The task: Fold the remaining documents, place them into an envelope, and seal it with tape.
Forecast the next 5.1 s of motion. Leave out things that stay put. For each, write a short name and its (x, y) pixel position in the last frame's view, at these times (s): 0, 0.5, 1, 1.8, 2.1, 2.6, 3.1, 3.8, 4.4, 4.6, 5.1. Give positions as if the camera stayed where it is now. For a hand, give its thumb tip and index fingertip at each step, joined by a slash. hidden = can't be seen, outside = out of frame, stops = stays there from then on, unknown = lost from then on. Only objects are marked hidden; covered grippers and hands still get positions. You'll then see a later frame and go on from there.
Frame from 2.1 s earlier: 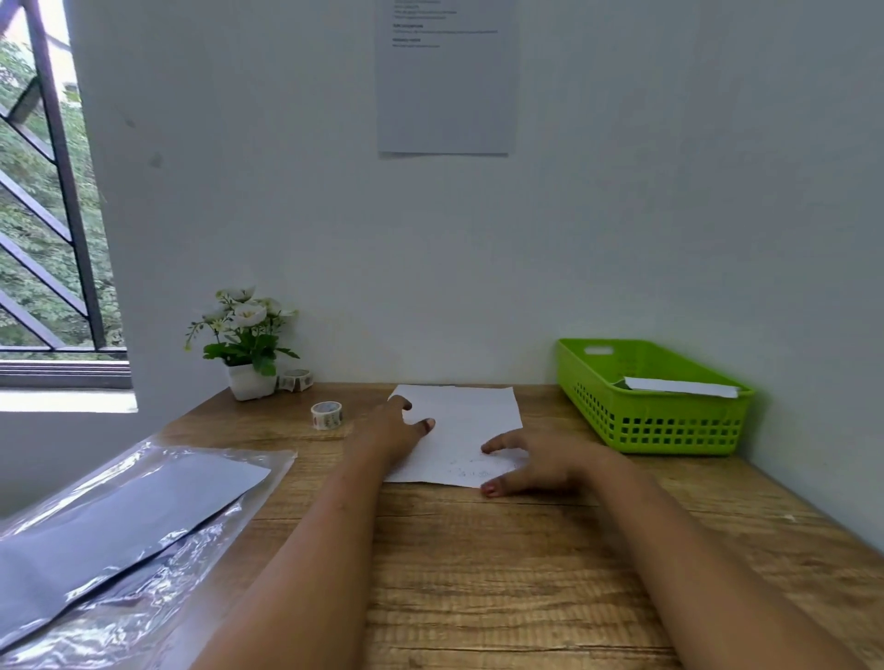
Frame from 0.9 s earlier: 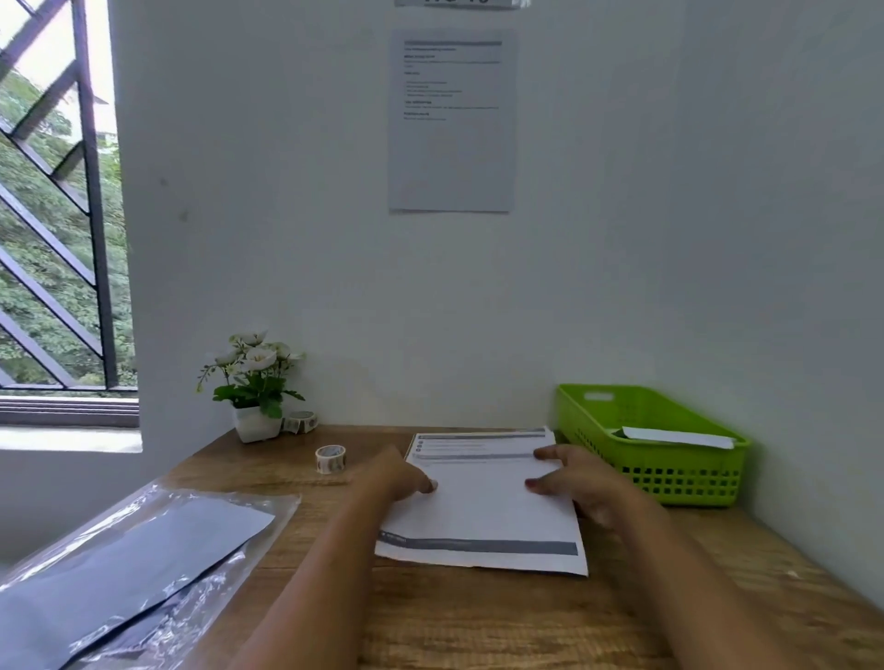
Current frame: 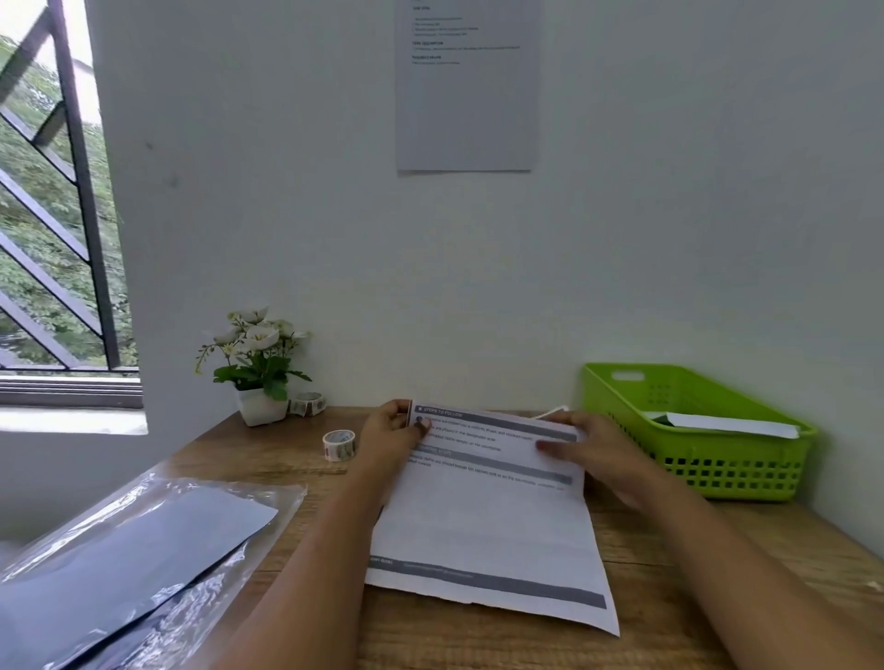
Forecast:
printed paper sheet: (488, 504) (484, 503) (491, 493) (491, 480) (487, 457) (488, 442) (486, 439) (490, 496) (489, 513) (490, 512) (496, 505)
left hand: (429, 421)/(424, 410) (410, 410)/(417, 411) (420, 447)/(421, 429) (417, 454)/(419, 435) (412, 444)/(406, 410) (397, 450)/(409, 435) (403, 441)/(398, 407) (473, 477)/(474, 458) (482, 502)/(450, 445) (478, 509)/(459, 457) (484, 491)/(482, 467)
right hand: (535, 445)/(535, 423) (554, 416)/(559, 410) (552, 439)/(553, 409) (574, 424)/(546, 409) (553, 435)/(575, 393) (569, 437)/(558, 420) (562, 397)/(562, 380) (494, 522)/(473, 512) (478, 474)/(474, 461) (487, 459)/(486, 444) (486, 525)/(486, 485)

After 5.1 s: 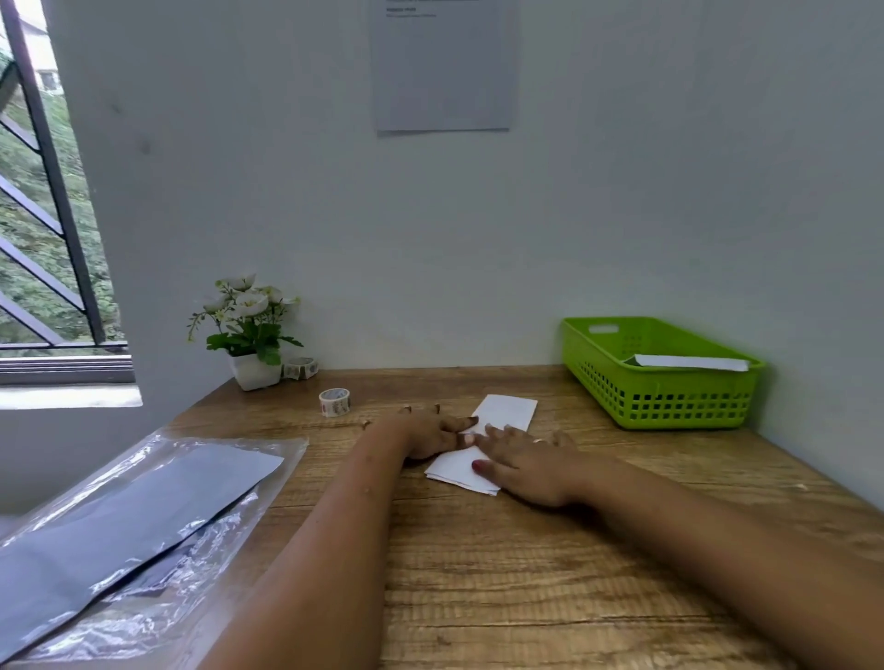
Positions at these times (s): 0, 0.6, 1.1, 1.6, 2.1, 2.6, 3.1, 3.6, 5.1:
printed paper sheet: (485, 441) (483, 437) (483, 437) (483, 437) (483, 437) (483, 437) (483, 437) (502, 420) (444, 379)
white envelope: (131, 518) (131, 518) (157, 504) (332, 353) (451, 387) (454, 385) (431, 403) (429, 405) (409, 403)
left hand: (473, 434)/(471, 415) (304, 445)/(320, 404) (128, 528)/(106, 468) (272, 383)/(290, 348) (440, 419)/(443, 388) (418, 408)/(439, 384) (409, 429)/(431, 422) (403, 433)/(422, 425) (388, 416)/(388, 402)
right hand: (476, 461)/(475, 429) (430, 427)/(417, 416) (189, 539)/(190, 479) (338, 404)/(361, 340) (451, 406)/(475, 351) (462, 394)/(466, 364) (477, 435)/(467, 425) (466, 453)/(494, 432) (507, 366)/(454, 357)

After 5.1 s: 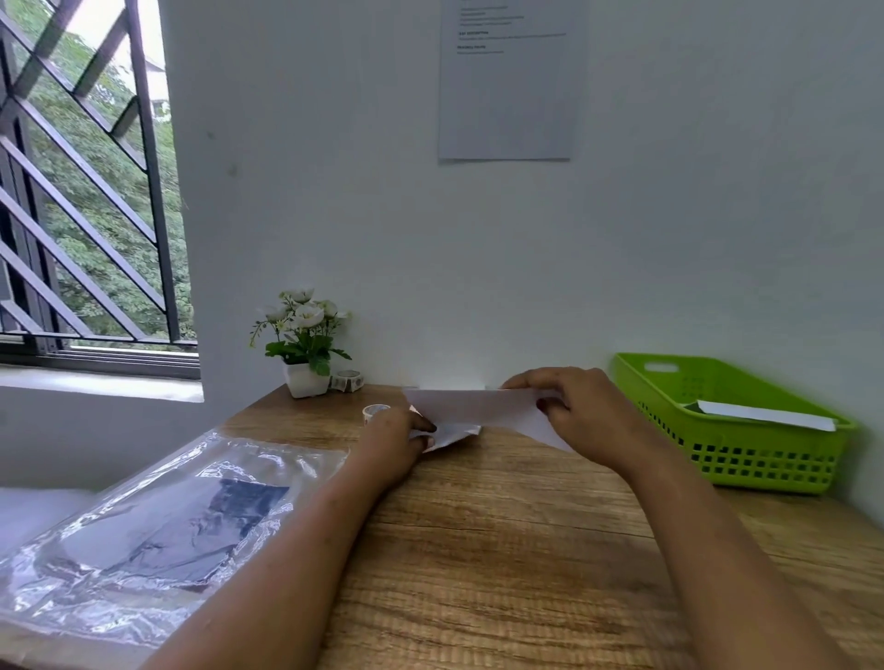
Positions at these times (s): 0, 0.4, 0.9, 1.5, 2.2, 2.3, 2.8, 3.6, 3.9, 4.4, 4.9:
printed paper sheet: (490, 410) (488, 401) (452, 424) (438, 409) (467, 423) (475, 409) (481, 412) (467, 414) (484, 405) (462, 415) (480, 423)
white envelope: (447, 426) (449, 410) (443, 391) (462, 396) (467, 393) (445, 393) (463, 399) (460, 400) (465, 401) (454, 409) (533, 420)
left hand: (427, 438)/(428, 424) (436, 418)/(425, 388) (444, 432)/(441, 402) (441, 422)/(461, 405) (456, 407)/(465, 385) (446, 407)/(450, 378) (467, 415)/(467, 382) (482, 419)/(478, 390) (472, 412)/(472, 379) (464, 415)/(470, 396) (500, 438)/(519, 413)
right hand: (554, 400)/(500, 386) (540, 384)/(495, 367) (486, 419)/(465, 402) (476, 415)/(448, 400) (449, 440)/(447, 386) (462, 452)/(456, 392) (508, 395)/(492, 398) (498, 430)/(488, 427) (526, 433)/(517, 424) (505, 457)/(495, 446) (518, 425)/(510, 419)

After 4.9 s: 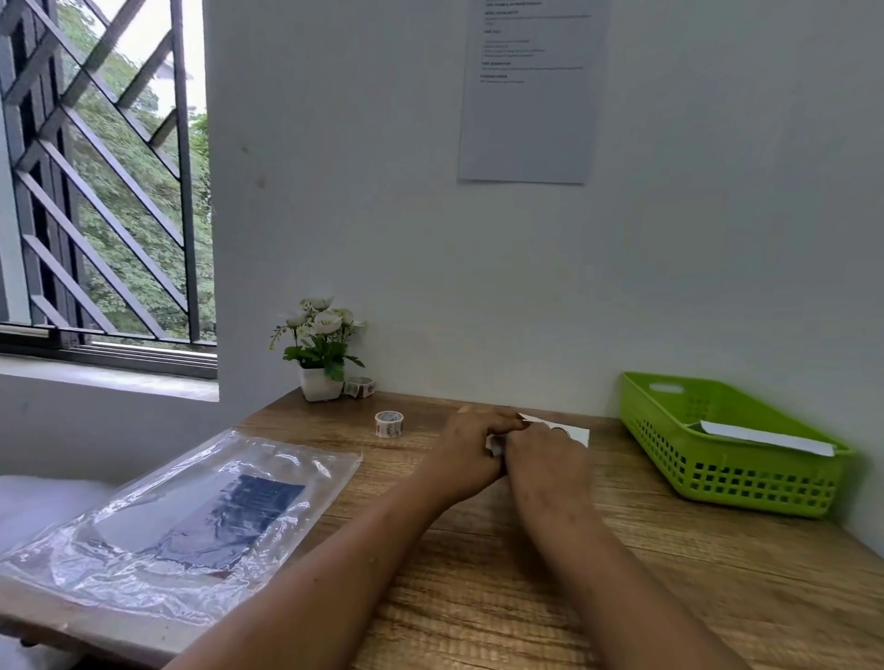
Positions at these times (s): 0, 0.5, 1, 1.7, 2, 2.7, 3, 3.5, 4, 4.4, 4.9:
white envelope: (541, 432) (508, 428) (518, 441) (515, 445) (506, 450) (490, 431) (503, 421) (511, 423) (499, 421) (506, 425) (527, 414)
left hand: (509, 449)/(528, 425) (483, 441)/(504, 420) (510, 481)/(514, 444) (481, 472)/(484, 468) (482, 472)/(485, 469) (478, 431)/(485, 431) (492, 415)/(496, 416) (487, 406)/(490, 411) (487, 406)/(495, 409) (492, 420)/(484, 419) (444, 398)/(440, 400)
right hand: (526, 437)/(519, 431) (521, 435)/(524, 400) (518, 443)/(525, 423) (505, 475)/(508, 474) (515, 477)/(508, 479) (513, 438)/(500, 443) (519, 418)/(515, 415) (552, 412)/(548, 417) (503, 421)/(505, 422) (512, 423)/(509, 430) (549, 407)/(548, 412)

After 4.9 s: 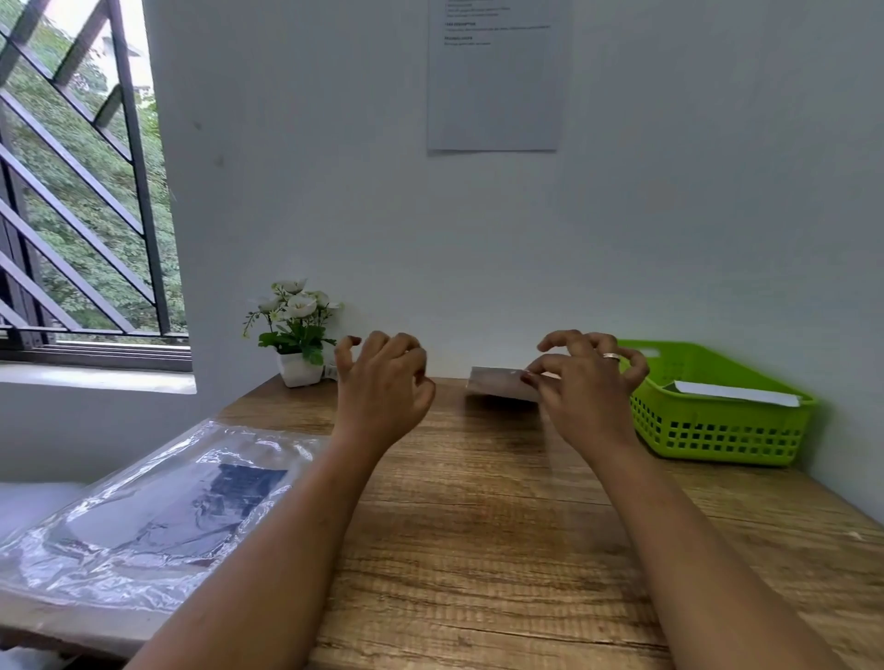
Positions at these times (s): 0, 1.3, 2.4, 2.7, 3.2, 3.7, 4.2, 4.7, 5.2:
white envelope: (506, 384) (489, 343) (489, 445) stops
patterned tape roll: (370, 403) (370, 403) (370, 403) (372, 404) (398, 394) (484, 384) stops
left hand: (423, 373)/(418, 376) (413, 335)/(429, 338) (396, 440)/(374, 439) (368, 422)/(362, 394) (403, 395)/(400, 393) (484, 388)/(482, 397) (481, 396)/(478, 390) (485, 394)/(481, 390) (486, 389)/(482, 389)
right hand: (527, 376)/(526, 381) (589, 345)/(585, 341) (569, 431)/(582, 406) (564, 427)/(567, 400) (523, 408)/(519, 388) (496, 381)/(493, 361) (496, 384)/(494, 376) (504, 378)/(501, 371) (513, 374)/(504, 377)

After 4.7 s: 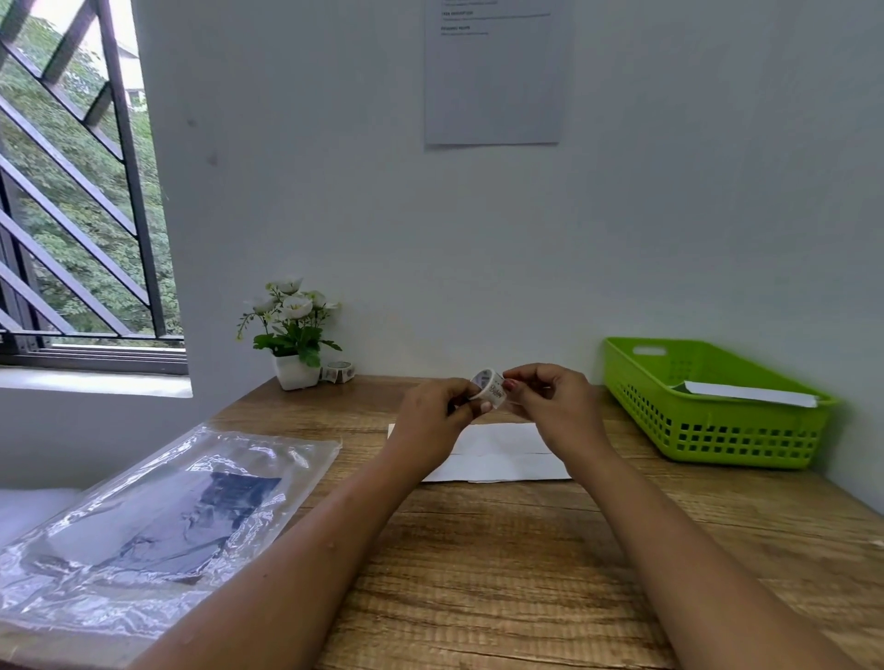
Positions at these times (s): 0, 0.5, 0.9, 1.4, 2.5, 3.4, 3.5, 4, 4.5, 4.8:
patterned tape roll: (488, 387) (488, 386) (481, 385) (479, 390) (366, 406) stops
small piece of tape: hidden hidden (503, 391) (497, 390) (514, 392) (560, 404) (558, 408) (573, 427) (558, 434) (556, 433)
left hand: (487, 397)/(483, 392) (488, 391)/(483, 391) (482, 389)/(477, 391) (480, 387)/(474, 396) (381, 418)/(368, 411) (543, 432)/(530, 429) (545, 437)/(530, 432) (557, 442)/(542, 433) (558, 442)/(552, 421) (556, 441)/(554, 422)
right hand: (506, 380)/(503, 372) (515, 375)/(506, 378) (515, 374)/(504, 378) (510, 374)/(500, 379) (514, 397)/(520, 378) (570, 407)/(566, 403) (572, 408)/(569, 405) (578, 417)/(576, 417) (568, 426)/(568, 425) (569, 428)/(566, 428)

